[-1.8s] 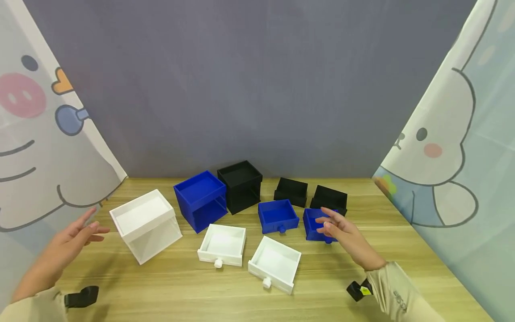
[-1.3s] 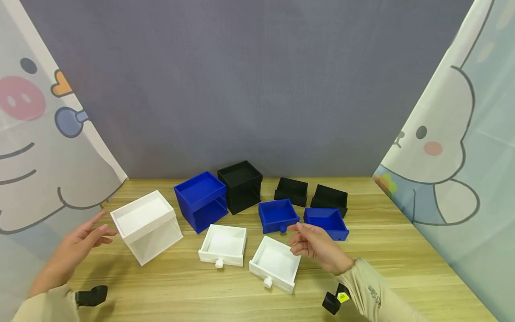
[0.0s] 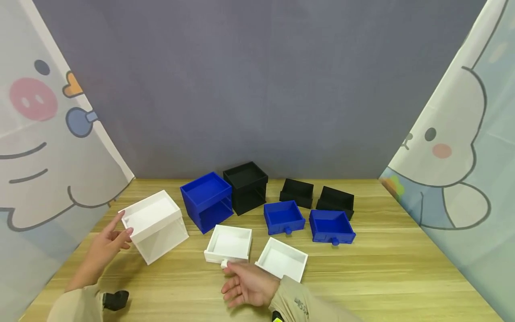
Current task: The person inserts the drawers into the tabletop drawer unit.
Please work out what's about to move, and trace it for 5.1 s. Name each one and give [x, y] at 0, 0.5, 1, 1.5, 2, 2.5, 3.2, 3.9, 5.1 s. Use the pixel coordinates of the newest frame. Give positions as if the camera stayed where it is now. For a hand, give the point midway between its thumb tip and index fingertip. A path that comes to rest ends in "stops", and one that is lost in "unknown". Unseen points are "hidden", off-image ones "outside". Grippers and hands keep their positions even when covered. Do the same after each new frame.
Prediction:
white plastic drawer: [229, 245] [229, 245] [230, 243] [220, 247] [204, 250] [189, 257] [174, 259] [173, 257] [169, 251]
right hand: [218, 275] [219, 272] [223, 266] [219, 267] [207, 270] [192, 276] [175, 279] [172, 276] [168, 271]

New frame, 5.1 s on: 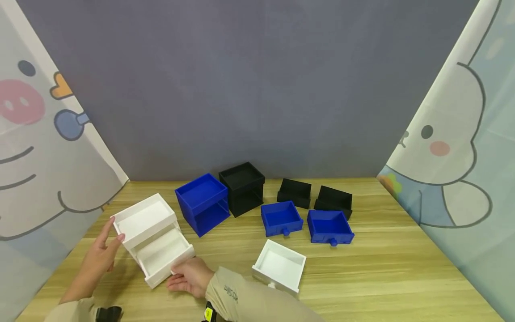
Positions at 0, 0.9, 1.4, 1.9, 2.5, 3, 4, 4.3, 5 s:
white plastic drawer: [163, 256] [163, 253] [161, 252] [160, 248] stops
right hand: [162, 277] [168, 270] [165, 270] [161, 267] [157, 262] [156, 260] [165, 258] [183, 273] [259, 292]

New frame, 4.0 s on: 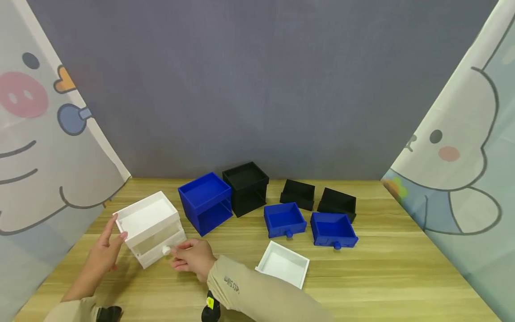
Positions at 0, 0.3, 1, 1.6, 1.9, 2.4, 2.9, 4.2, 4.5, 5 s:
white plastic drawer: [283, 266] [283, 266] [283, 266] [281, 270] [281, 265] [280, 259] [279, 258] [277, 257] [275, 256] [266, 259]
right hand: [167, 258] [185, 273] [262, 296] [287, 311] [294, 301] [296, 286] [287, 285] [280, 284] [276, 283] [269, 284]

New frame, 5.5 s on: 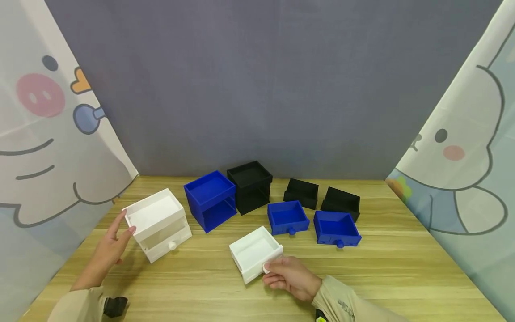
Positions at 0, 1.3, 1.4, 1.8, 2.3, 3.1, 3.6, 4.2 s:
white plastic drawer: [256, 254] [211, 245] [205, 245] [189, 250] [177, 257] [176, 251] [173, 247] [172, 244]
right hand: [262, 277] [214, 269] [208, 269] [191, 273] [178, 280] [175, 272] [171, 269] [170, 265]

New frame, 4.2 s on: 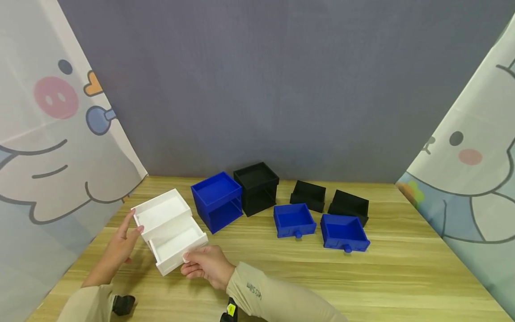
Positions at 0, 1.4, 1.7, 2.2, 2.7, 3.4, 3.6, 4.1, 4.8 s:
white plastic drawer: [178, 244] [173, 245] [172, 240] [172, 231] [169, 235] [167, 237] [166, 237] [168, 233] [169, 230]
right hand: [176, 265] [176, 262] [175, 257] [171, 251] [170, 246] [168, 244] [167, 244] [166, 243] [165, 240]

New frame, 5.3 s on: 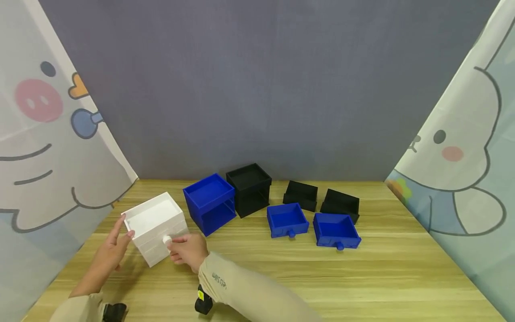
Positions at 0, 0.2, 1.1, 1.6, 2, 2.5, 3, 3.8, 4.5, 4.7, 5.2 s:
white plastic drawer: [163, 238] [174, 230] stops
blue plastic drawer: [287, 220] [287, 220] [287, 220] [287, 220] [287, 220] [287, 220] [287, 219] [283, 220] [260, 226] [249, 228] [230, 225]
left hand: [118, 226] [119, 224] [170, 199] [191, 191] [188, 195] stops
right hand: [162, 251] [185, 253] [278, 233] [301, 233] [304, 236] [292, 236] [289, 239] [289, 236] [272, 237] [262, 236] [241, 234]

